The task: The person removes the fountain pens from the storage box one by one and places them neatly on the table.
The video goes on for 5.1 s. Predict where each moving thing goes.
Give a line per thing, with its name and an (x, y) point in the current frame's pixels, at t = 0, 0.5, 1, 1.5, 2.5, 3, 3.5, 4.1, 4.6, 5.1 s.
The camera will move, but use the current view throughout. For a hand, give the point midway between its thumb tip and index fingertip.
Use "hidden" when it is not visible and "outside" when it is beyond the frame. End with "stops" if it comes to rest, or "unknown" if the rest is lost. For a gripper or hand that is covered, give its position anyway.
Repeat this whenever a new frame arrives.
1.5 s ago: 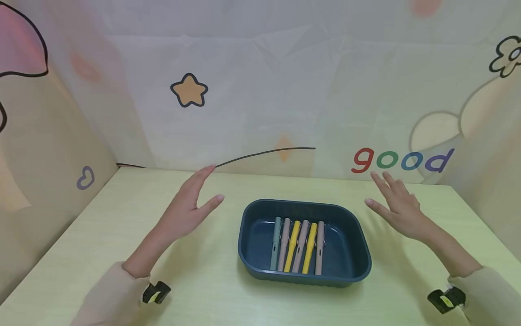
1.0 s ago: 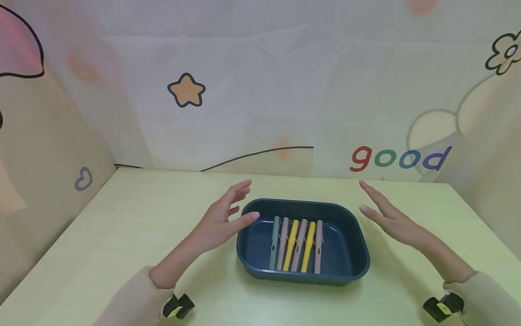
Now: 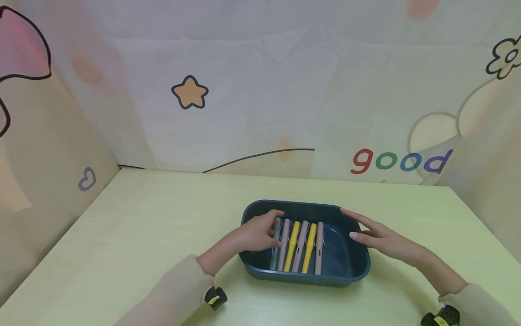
teal fountain pen: (275, 247) (276, 244) (277, 244) (279, 240) (237, 217) (215, 225) (217, 234) (220, 242) (220, 244) (222, 246)
left hand: (284, 224) (278, 226) (279, 229) (283, 230) (246, 205) (225, 214) (227, 222) (229, 225) (229, 229) (228, 229)

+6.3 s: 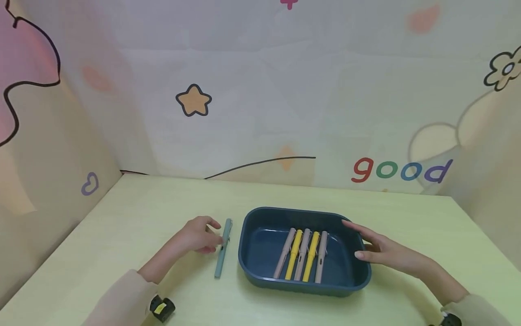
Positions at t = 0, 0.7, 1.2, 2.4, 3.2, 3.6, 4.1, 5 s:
mauve fountain pen: (284, 253) (284, 253) (284, 253) (285, 253) (282, 248) (278, 235) (253, 215) (210, 229)
left hand: (228, 230) (263, 223) (288, 233) (287, 253) (286, 242) (282, 225) (259, 205) (218, 219)

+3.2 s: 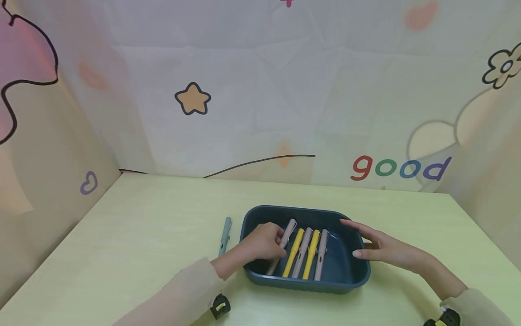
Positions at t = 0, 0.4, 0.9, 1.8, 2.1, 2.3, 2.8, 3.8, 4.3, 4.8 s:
mauve fountain pen: (282, 246) (278, 233) (252, 214) (209, 227) (208, 233) (207, 234) (207, 240) (209, 243) stops
left hand: (285, 240) (282, 223) (259, 203) (218, 217) (217, 222) (216, 225) (216, 229) (218, 234) stops

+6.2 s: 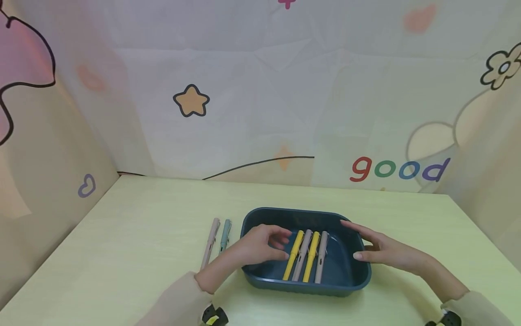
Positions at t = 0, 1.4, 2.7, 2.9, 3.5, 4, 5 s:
yellow fountain pen: (293, 255) (292, 253) (259, 226) (240, 224) (198, 232) (193, 239) (194, 246)
left hand: (290, 240) (291, 256) (265, 218) (247, 216) (207, 223) (203, 229) (203, 236)

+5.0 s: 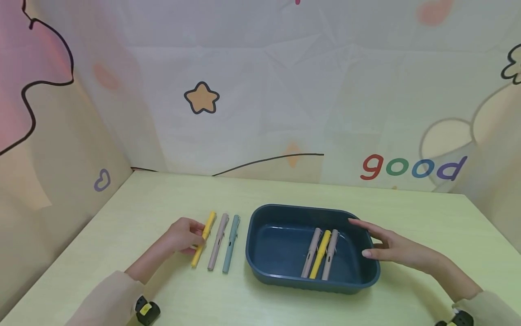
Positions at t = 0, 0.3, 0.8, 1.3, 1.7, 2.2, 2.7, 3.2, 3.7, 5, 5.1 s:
left hand: (212, 231) (213, 231) (212, 232) (212, 232) (213, 232) (211, 221) (252, 211) (293, 221) (315, 235) (306, 259) (306, 259)

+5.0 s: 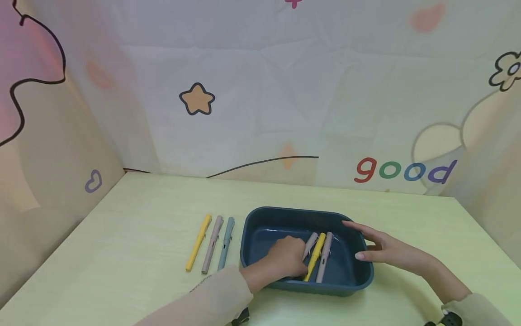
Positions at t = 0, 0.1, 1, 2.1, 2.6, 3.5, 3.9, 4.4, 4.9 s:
mauve fountain pen: (306, 251) (306, 251) (299, 242) (244, 210) (204, 217) (186, 235) (185, 239) stops
left hand: (301, 261) (301, 261) (300, 237) (249, 207) (212, 212) (194, 230) (194, 233) stops

